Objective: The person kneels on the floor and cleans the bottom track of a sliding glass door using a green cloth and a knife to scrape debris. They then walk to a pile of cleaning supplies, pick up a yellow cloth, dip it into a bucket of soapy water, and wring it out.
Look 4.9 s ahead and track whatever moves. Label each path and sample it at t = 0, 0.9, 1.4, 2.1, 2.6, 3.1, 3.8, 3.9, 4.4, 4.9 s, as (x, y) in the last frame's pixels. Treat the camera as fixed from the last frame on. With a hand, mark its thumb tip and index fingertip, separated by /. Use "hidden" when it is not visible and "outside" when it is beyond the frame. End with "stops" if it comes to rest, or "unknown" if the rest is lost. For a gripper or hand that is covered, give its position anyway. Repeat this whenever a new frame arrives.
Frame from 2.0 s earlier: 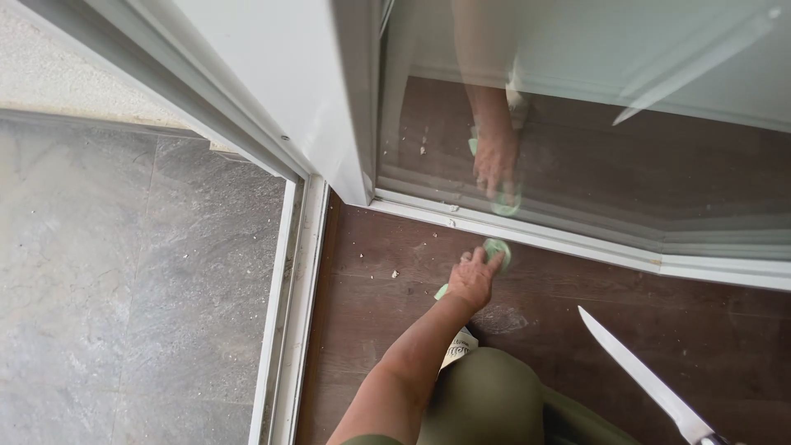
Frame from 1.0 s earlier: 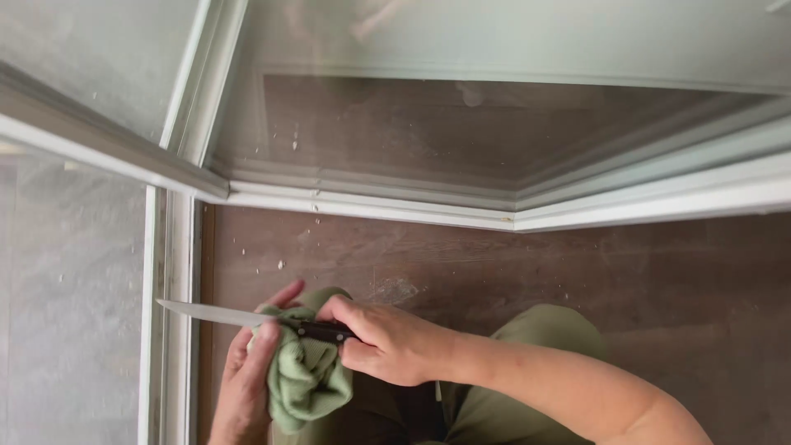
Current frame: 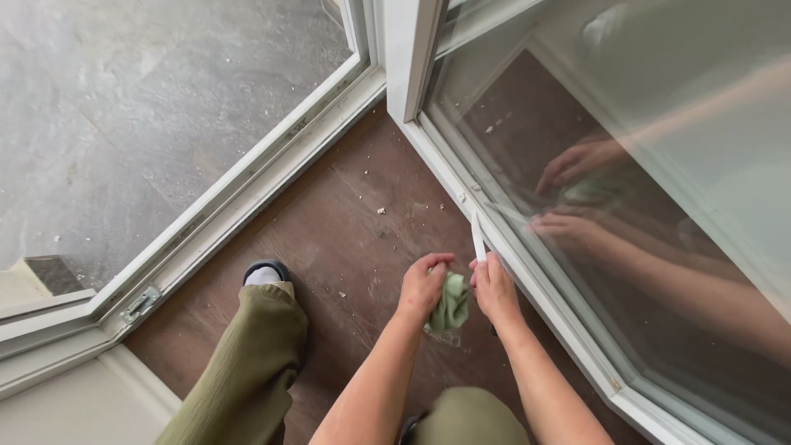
green cloth: (450, 305) (464, 266) (470, 271) (471, 270) (479, 271) (475, 273) (474, 274) (469, 279) (472, 275) (475, 273)
black-handled kitchen knife: (481, 253) (482, 246) (480, 234) (483, 239) (492, 242) (485, 241) (485, 244) (480, 242) (486, 244) (488, 241)
left hand: (443, 265)/(454, 257) (476, 228)/(474, 232) (483, 230)/(480, 237) (483, 229)/(482, 237) (487, 228)/(485, 240) (480, 229)/(478, 239) (475, 234)/(470, 243) (474, 238)/(471, 247) (479, 231)/(478, 233) (480, 231)/(480, 234)
right hand: (483, 263)/(475, 270) (482, 254)/(478, 262) (483, 256)/(486, 250) (490, 256)/(487, 257) (498, 253)/(493, 256) (491, 250)/(485, 252) (485, 250)/(478, 253) (486, 252)/(482, 257) (492, 255)/(488, 262) (495, 251)/(491, 260)

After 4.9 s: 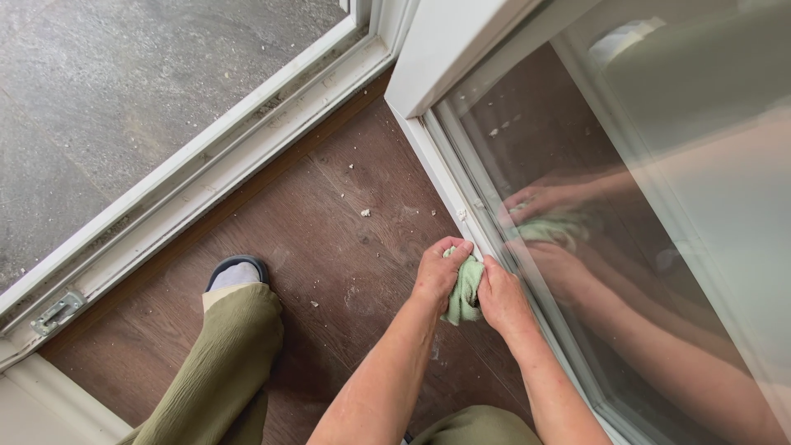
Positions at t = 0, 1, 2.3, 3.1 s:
green cloth: (463, 290) (458, 287) (458, 298) (447, 300)
left hand: (473, 245)/(472, 247) (469, 248)/(466, 251) (464, 252)/(463, 258) (442, 249)/(444, 252)
right hand: (487, 270)/(481, 276) (478, 281)/(473, 271) (484, 275)/(480, 268) (467, 276)/(469, 283)

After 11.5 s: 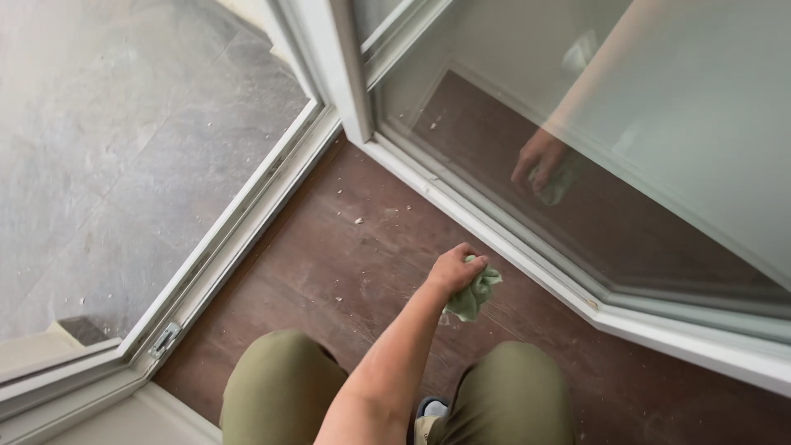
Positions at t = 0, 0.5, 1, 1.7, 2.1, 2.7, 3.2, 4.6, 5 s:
green cloth: (472, 292) (391, 217) (295, 239) (231, 381) (291, 342) (314, 328) stops
black-handled kitchen knife: hidden hidden hidden (235, 344) (324, 271) (468, 246) (460, 225) (458, 216) (455, 217)
left hand: (488, 261)/(477, 262) (394, 184)/(402, 188) (260, 213)/(286, 208) (232, 361)/(226, 362) (295, 330)/(281, 321) (462, 245)/(483, 272) (459, 252)/(467, 255) (464, 257)/(482, 265) (475, 259)/(486, 257)

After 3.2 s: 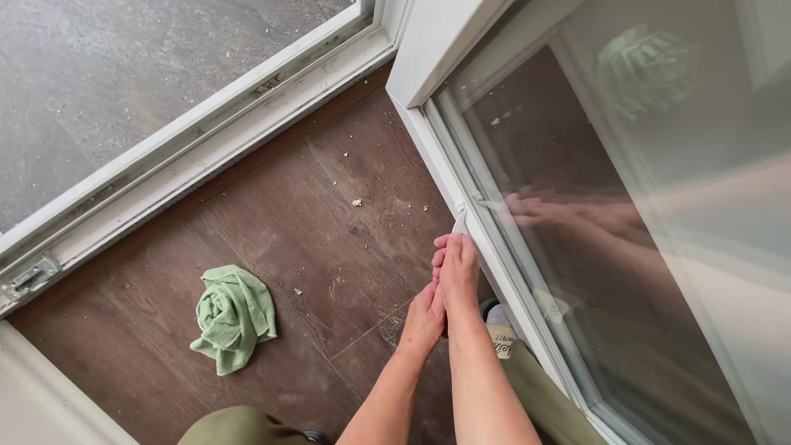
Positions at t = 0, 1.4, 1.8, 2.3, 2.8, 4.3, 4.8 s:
black-handled kitchen knife: (457, 241) (460, 229) (456, 231) (463, 242) (463, 239) (455, 248) (485, 250)
left hand: (446, 279)/(452, 280) (450, 285)/(466, 297) (463, 294)/(473, 289) (469, 290)/(493, 295) (463, 288)/(488, 299) (463, 303)/(480, 299) (477, 293)/(473, 280)
right hand: (455, 237)/(437, 246) (455, 234)/(441, 250) (449, 241)/(439, 256) (466, 255)/(453, 272) (465, 247)/(452, 269) (454, 264)/(441, 267) (482, 259)/(476, 275)

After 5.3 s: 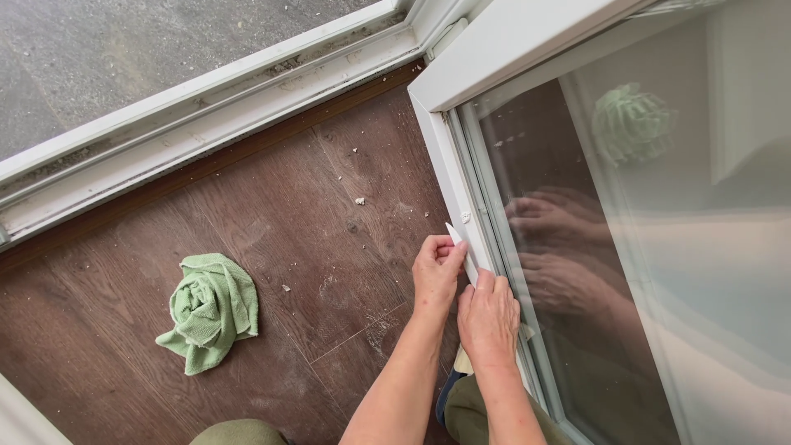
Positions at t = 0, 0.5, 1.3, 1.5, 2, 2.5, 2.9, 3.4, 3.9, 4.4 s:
black-handled kitchen knife: (472, 272) (472, 270) (476, 257) (504, 252) (466, 269) (476, 278) (471, 270) (465, 250) (469, 255) (468, 258)
left hand: (465, 243)/(455, 242) (484, 224)/(455, 239) (491, 271)/(482, 268) (508, 262)/(502, 260) (480, 278)/(465, 299) (450, 251)/(436, 247) (430, 195)/(455, 205) (473, 254)/(472, 256) (475, 256)/(474, 244) (479, 257)/(471, 244)
right hand: (470, 290)/(478, 275) (470, 288)/(484, 306) (494, 302)/(495, 286) (507, 290)/(504, 279) (469, 295)/(477, 289) (473, 300)/(464, 297) (472, 280)/(461, 298) (463, 275)/(455, 276) (467, 282)/(465, 295) (476, 283)/(469, 301)

